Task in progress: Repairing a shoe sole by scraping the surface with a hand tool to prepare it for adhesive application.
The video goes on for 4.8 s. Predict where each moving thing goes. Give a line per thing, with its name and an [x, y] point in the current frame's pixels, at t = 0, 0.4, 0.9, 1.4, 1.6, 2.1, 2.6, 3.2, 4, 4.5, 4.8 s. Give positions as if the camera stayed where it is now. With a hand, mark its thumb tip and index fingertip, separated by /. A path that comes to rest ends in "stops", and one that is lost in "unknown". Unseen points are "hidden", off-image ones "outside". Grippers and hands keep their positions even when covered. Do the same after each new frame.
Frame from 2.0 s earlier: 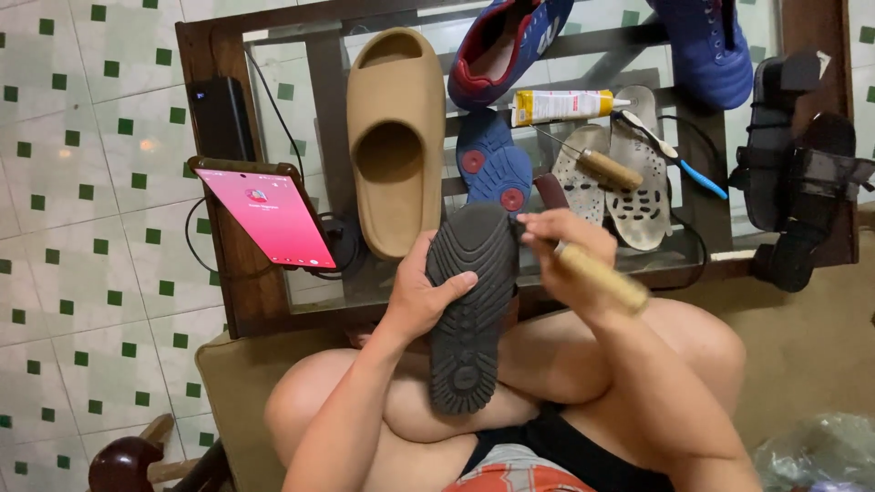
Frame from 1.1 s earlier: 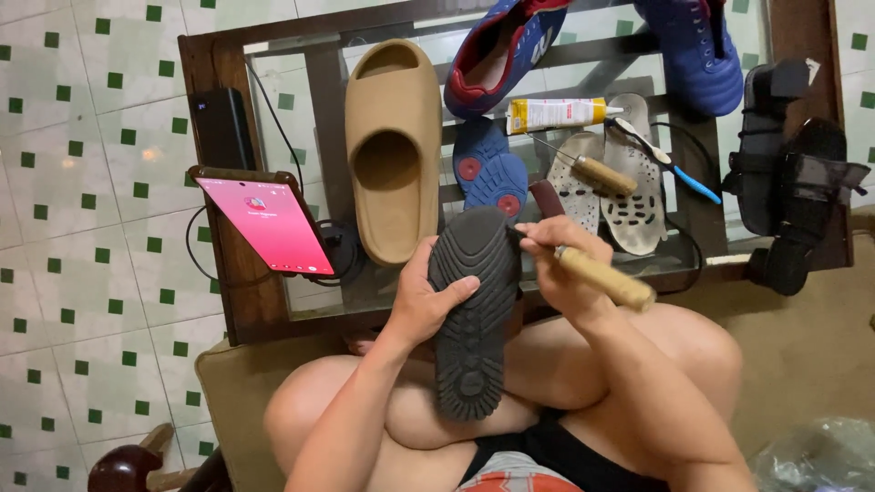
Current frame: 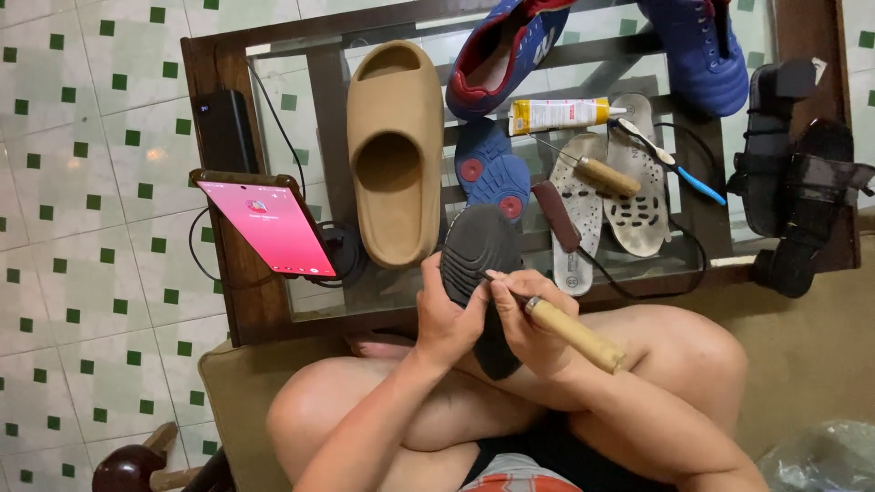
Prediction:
sandal with black treaded sole: [484, 290] [484, 270] [489, 307] [469, 340] [468, 341] [472, 343] [470, 351] [478, 354] [475, 314] stops
scraping tool with long wooden handle: [561, 325] [558, 334] [613, 285] [576, 292] [569, 296] [573, 275] [587, 275] [609, 241] [556, 320] [543, 314] [569, 300]
left hand: [496, 281]/[463, 253] [498, 282]/[462, 262] [495, 284]/[461, 243] [489, 307]/[475, 250] [488, 308]/[476, 252] [493, 316]/[487, 263] [493, 322]/[486, 268] [499, 333]/[491, 274] [492, 286]/[467, 249] stops
right hand: [491, 286]/[504, 295] [483, 288]/[497, 300] [523, 256]/[538, 260] [498, 288]/[508, 291] [491, 294]/[504, 297] [493, 249]/[506, 258] [506, 283]/[516, 286] [533, 225]/[545, 231] [484, 282]/[496, 285] [478, 275]/[488, 275] [490, 277]/[503, 280]

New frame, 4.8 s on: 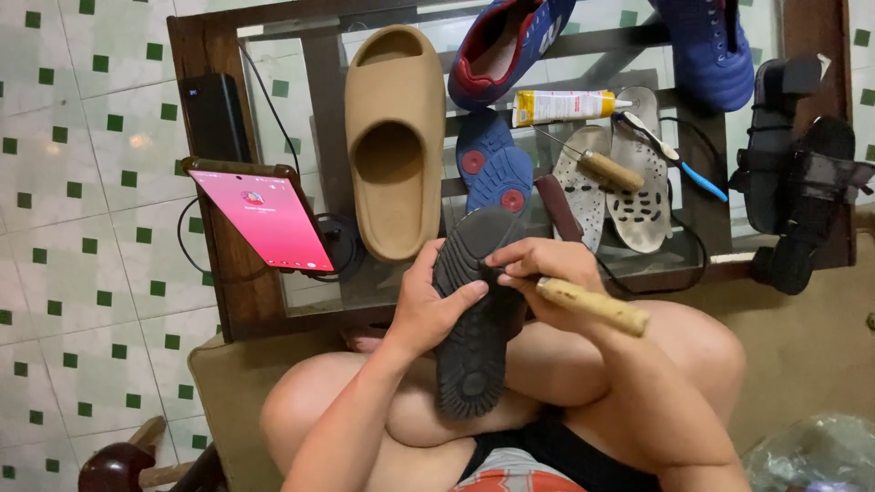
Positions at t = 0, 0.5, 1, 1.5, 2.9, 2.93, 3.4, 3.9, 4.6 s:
sandal with black treaded sole: [477, 312] [474, 330] [463, 318] [467, 316] [470, 322] [469, 321] [465, 313] stops
scraping tool with long wooden handle: [574, 298] [648, 230] [612, 296] [597, 261] [640, 236] [643, 235] [621, 308] [601, 288] [623, 317]
left hand: [490, 285]/[468, 249] [490, 311]/[477, 263] [472, 288]/[458, 248] [480, 290]/[464, 251] [485, 303]/[466, 258] [483, 301]/[465, 257] [475, 289]/[458, 252] stops
right hand: [494, 273]/[507, 277] [579, 206]/[590, 211] [518, 271]/[535, 276] [514, 264]/[528, 265] [564, 204]/[578, 213] [565, 204]/[580, 213] [535, 267]/[550, 271] [516, 269]/[531, 273] [538, 268]/[555, 276]

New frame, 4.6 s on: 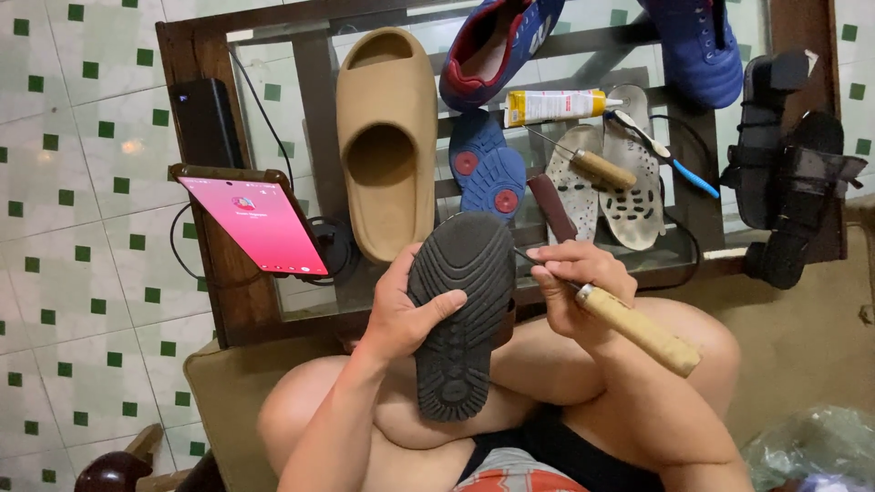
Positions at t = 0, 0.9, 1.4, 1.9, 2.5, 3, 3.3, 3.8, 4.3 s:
sandal with black treaded sole: [458, 316] [460, 303] [459, 296] [457, 272] [472, 340] [458, 328] [451, 333] [444, 351] [448, 360]
scraping tool with long wooden handle: [615, 314] [568, 340] [530, 374] [567, 350] [591, 234] [606, 239] [622, 276] [598, 302] [599, 291]
left hand: [472, 294]/[455, 255] [452, 272]/[447, 248] [416, 265]/[437, 247] [417, 275]/[416, 251] [455, 257]/[459, 246] [444, 275]/[493, 267] [433, 269]/[481, 265] [440, 267]/[467, 264] [463, 275]/[486, 283]
right hand: [531, 268]/[548, 275] [496, 294]/[500, 301] [477, 312]/[479, 316] [483, 307]/[494, 313] [522, 264]/[530, 260] [547, 243]/[555, 248] [537, 262]/[545, 267] [502, 315]/[509, 313] [500, 294]/[512, 303]

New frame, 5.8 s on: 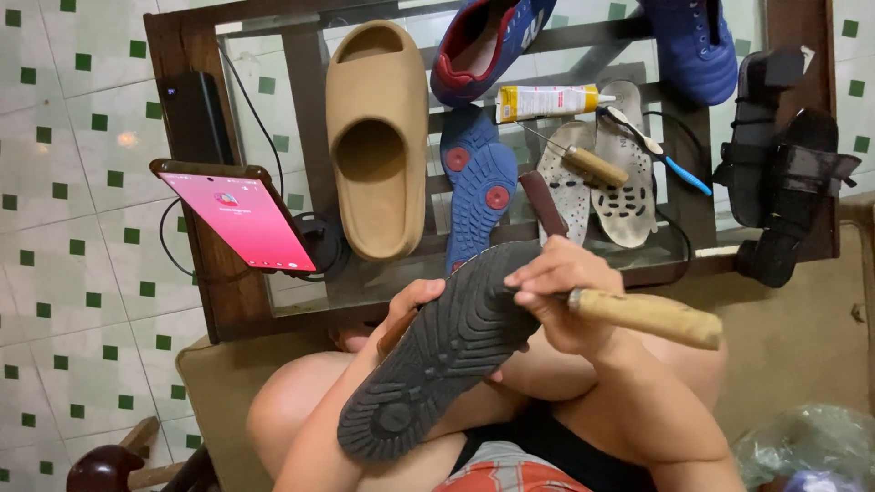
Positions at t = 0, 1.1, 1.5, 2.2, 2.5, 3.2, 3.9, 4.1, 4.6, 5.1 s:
scraping tool with long wooden handle: [615, 309] [601, 308] [569, 371] [615, 261] [595, 308] [592, 319] [588, 330] [595, 309] [579, 352] [583, 315]
left hand: [438, 278]/[472, 285] [452, 275]/[482, 281] [446, 273]/[475, 278] [433, 274]/[460, 280] [435, 277]/[461, 283] [443, 285]/[470, 290] [438, 275]/[466, 286] [429, 282]/[453, 284] [436, 272]/[469, 275] [429, 281]/[455, 280]
right hand: [512, 294]/[522, 295] [514, 273]/[512, 290] [493, 311]/[490, 320] [523, 249]/[532, 254] [499, 295]/[509, 293] [499, 286]/[509, 292] [498, 292]/[504, 302] [506, 272]/[513, 280] [490, 307]/[497, 316] [502, 277]/[507, 287]

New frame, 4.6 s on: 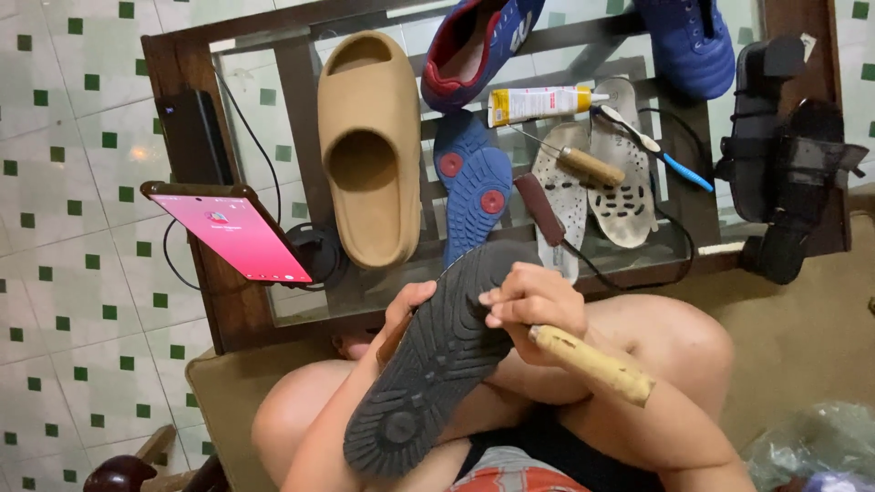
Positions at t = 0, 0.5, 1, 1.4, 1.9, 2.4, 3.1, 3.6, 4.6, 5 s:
sandal with black treaded sole: [436, 361] [436, 361] [435, 361] [437, 360] [434, 348] [432, 350] [430, 350] [456, 394] [394, 394] [429, 363]
scraping tool with long wooden handle: [571, 353] [575, 315] [573, 330] [583, 314] [573, 339] [607, 290] [594, 281] [551, 173] [509, 197] [774, 414]
left hand: [438, 276]/[471, 278] [432, 284]/[457, 283] [441, 286]/[461, 292] [442, 287]/[457, 297] [445, 277]/[464, 286] [440, 272]/[467, 280] [422, 296]/[447, 301] [493, 340]/[520, 320] [310, 321]/[344, 335] [317, 329]/[353, 326]
right hand: [482, 310]/[490, 318] [493, 280]/[499, 290] [489, 299]/[500, 311] [497, 282]/[511, 294] [489, 302]/[497, 311] [507, 272]/[524, 272] [502, 264]/[515, 270] [544, 214]/[561, 218] [525, 244]/[535, 244] [611, 373]/[640, 371]

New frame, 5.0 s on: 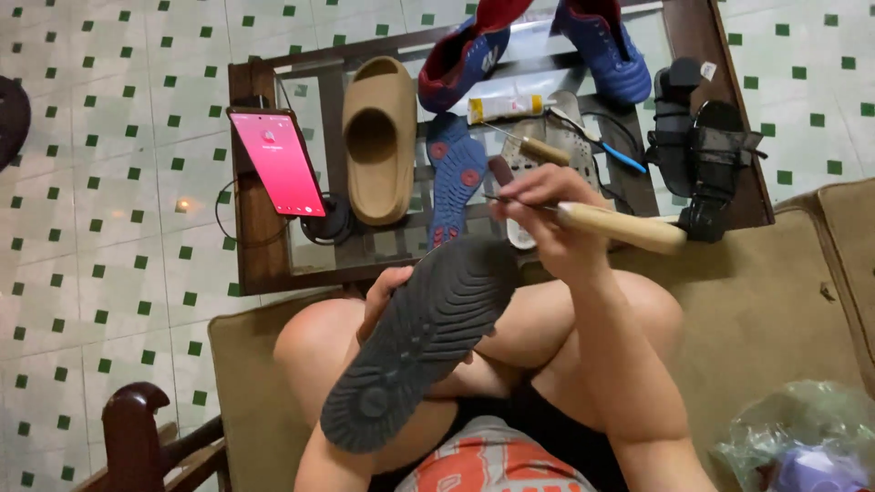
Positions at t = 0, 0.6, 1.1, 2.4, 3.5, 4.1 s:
sandal with black treaded sole: [420, 342] [424, 296] [410, 257] [396, 250] [400, 254] [399, 259]
scraping tool with long wooden handle: [596, 220] [540, 212] [508, 211] [488, 242] [495, 254] [514, 234]
left hand: [329, 296]/[358, 307] [370, 252]/[394, 253] [396, 226]/[418, 217] [409, 240]/[411, 211] [413, 247]/[414, 213] [413, 251]/[414, 218]
right hand: [508, 206]/[525, 205] [471, 202]/[470, 198] [445, 212]/[447, 213] [444, 216]/[440, 213] [451, 227]/[441, 229] [461, 213]/[456, 222]

